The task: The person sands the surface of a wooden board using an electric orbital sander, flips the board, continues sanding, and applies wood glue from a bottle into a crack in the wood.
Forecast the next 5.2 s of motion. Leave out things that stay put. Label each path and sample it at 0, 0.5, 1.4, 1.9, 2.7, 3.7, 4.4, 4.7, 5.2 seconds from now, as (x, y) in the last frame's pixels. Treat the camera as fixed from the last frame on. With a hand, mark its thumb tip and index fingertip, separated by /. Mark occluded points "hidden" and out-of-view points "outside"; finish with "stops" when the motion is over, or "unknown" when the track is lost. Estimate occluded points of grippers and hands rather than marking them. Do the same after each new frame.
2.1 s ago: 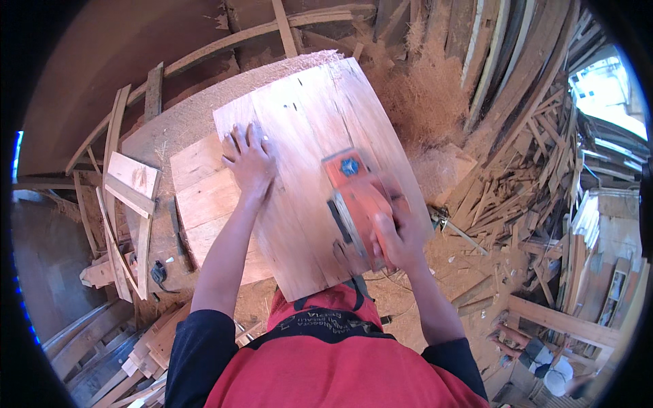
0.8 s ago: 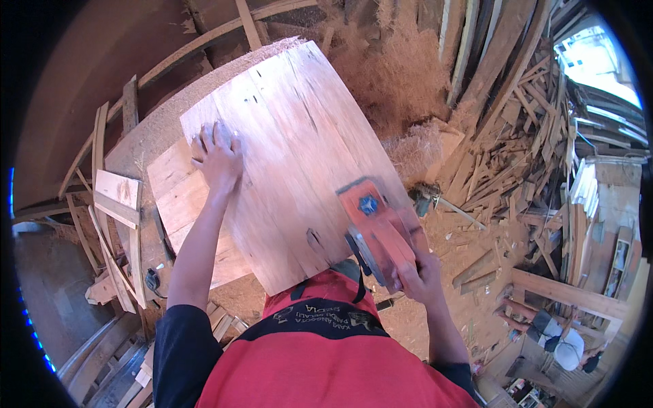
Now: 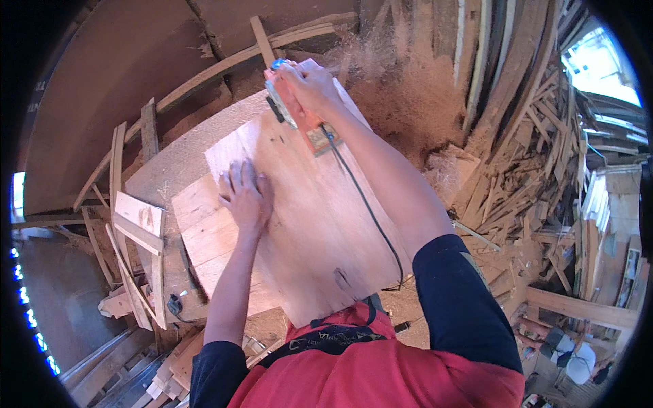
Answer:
orange electric hand planer: (298, 104) (459, 297) (385, 329) (338, 264) (281, 167) (314, 177) (407, 303) (388, 271) (304, 138)
wide pale wooden board with dark cracks: (304, 204) (321, 200) (295, 229) (288, 228) stops
left hand: (264, 177)/(246, 161) (393, 161)/(393, 148) (238, 198)/(220, 180) (242, 204)/(222, 185) (241, 205)/(224, 186) (244, 210)/(225, 190) unknown
right hand: (287, 71)/(293, 90) (485, 309)/(479, 307) (401, 349)/(394, 342) (354, 272)/(353, 276) (277, 146)/(287, 143) (319, 156)/(326, 176) (424, 329)/(420, 315) (407, 291)/(401, 293) (297, 111)/(306, 123)

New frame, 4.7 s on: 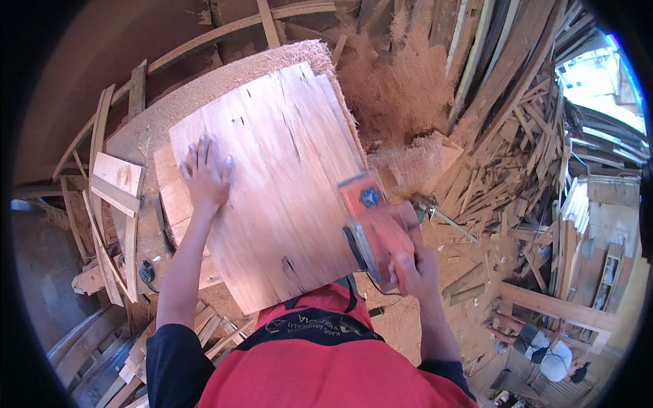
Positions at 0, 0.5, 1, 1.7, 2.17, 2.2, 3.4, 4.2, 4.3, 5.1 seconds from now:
orange electric hand planer: (380, 231) (305, 90) (420, 205) (390, 320) (392, 292) (391, 292) (434, 305) (387, 272) (385, 276) (289, 110)
wide pale wooden board with dark cracks: (271, 187) (271, 187) (271, 187) (265, 237) (196, 278) (192, 272) (262, 193) stops
left hand: (226, 160)/(209, 139) (229, 163)/(212, 141) (288, 190)/(291, 174) (420, 282)/(386, 265) (128, 358)/(129, 327) (135, 345)/(136, 318) (414, 309)/(439, 295) (302, 191)/(298, 166) (236, 163)/(224, 147) (228, 170)/(208, 152)
right hand: (399, 251)/(391, 256) (303, 62)/(308, 78) (434, 209)/(433, 197) (405, 320)/(400, 322) (399, 291)/(398, 292) (401, 290)/(399, 291) (460, 305)/(450, 301) (398, 303)/(402, 290) (394, 309)/(398, 296) (292, 98)/(296, 91)

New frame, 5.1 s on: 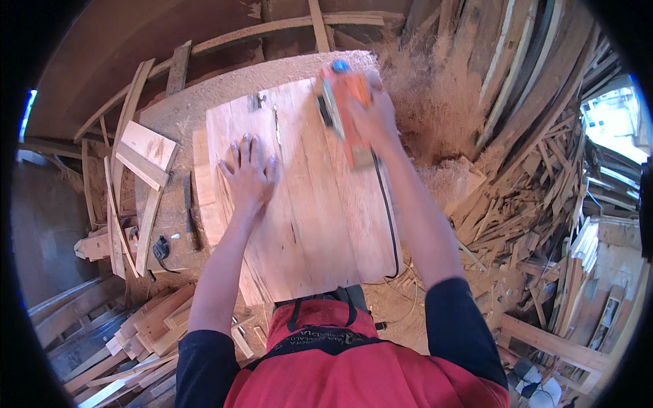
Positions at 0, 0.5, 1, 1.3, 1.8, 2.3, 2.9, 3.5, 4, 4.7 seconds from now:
orange electric hand planer: (348, 112) (396, 261) (380, 199) (343, 87) (401, 258) (389, 213) (354, 81) (400, 295) (376, 154) (371, 218)
right hand: (354, 101)/(357, 96) (402, 289)/(416, 271) (387, 219)/(392, 206) (344, 77)/(349, 74) (406, 287)/(419, 266) (396, 233)/(400, 218) (344, 64)/(348, 68) (400, 330)/(405, 316) (376, 164)/(381, 155) (377, 237)/(395, 200)

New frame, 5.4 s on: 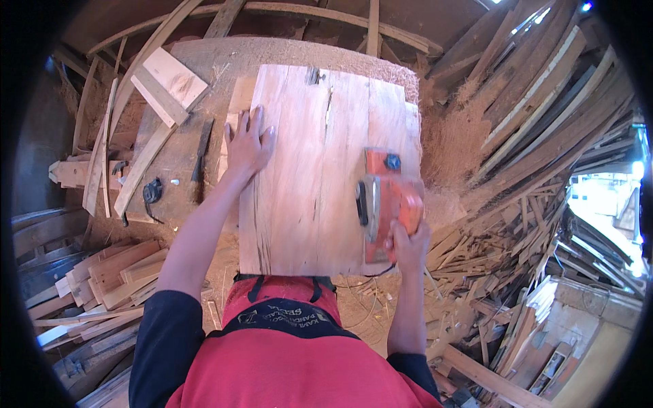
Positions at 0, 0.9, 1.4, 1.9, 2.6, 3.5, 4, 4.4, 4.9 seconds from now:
orange electric hand planer: (389, 204) (361, 260) (354, 188) (344, 125) (350, 229) (346, 282) (346, 184) (351, 81) (346, 291)
right hand: (394, 222)/(398, 215) (363, 293)/(364, 295) (359, 208)/(363, 205) (355, 122)/(358, 122) (349, 258)/(354, 254) (342, 306)/(347, 297) (348, 197)/(348, 197) (359, 64)/(359, 74) (342, 323)/(345, 318)

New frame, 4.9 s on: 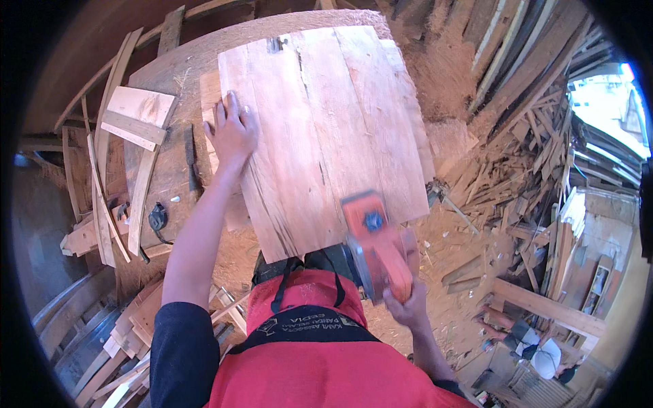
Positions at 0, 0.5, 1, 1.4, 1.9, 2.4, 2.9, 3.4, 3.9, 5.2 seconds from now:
orange electric hand planer: (380, 248) (354, 166) (315, 36) (380, 207) (368, 156) (317, 30) (374, 240) (342, 153) (300, 35) (265, 55)
right hand: (384, 283)/(387, 277) (358, 189)/(358, 184) (312, 20)/(318, 29) (393, 239)/(398, 224) (374, 178)/(375, 171) (316, 15)/(320, 21) (383, 277)/(389, 261) (350, 177)/(352, 169) (298, 24)/(303, 27) (261, 38)/(271, 43)

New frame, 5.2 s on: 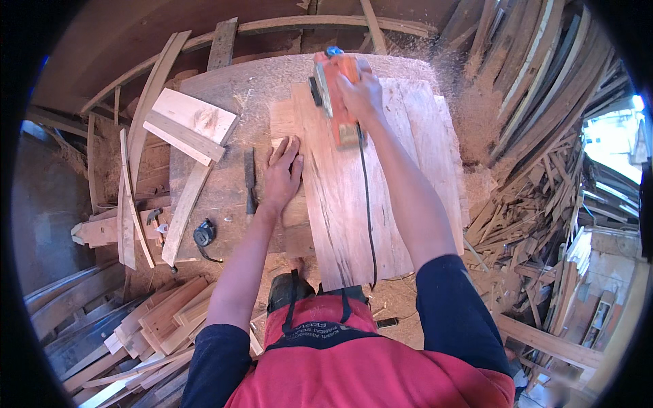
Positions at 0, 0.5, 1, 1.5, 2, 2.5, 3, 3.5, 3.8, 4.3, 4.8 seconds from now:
orange electric hand planer: (338, 96) (380, 279) (356, 169) (344, 111) (356, 287) (327, 219) (304, 103) (351, 300) (337, 261) (299, 131) (308, 150)
right hand: (338, 79)/(342, 84) (383, 310)/(393, 286) (362, 179)/(362, 177) (343, 103)/(345, 102) (357, 326)/(363, 318) (333, 236)/(338, 235) (302, 85)/(305, 93) (354, 337)/(357, 330) (342, 294)/(346, 287) (304, 123)/(306, 128) (314, 149)/(319, 147)

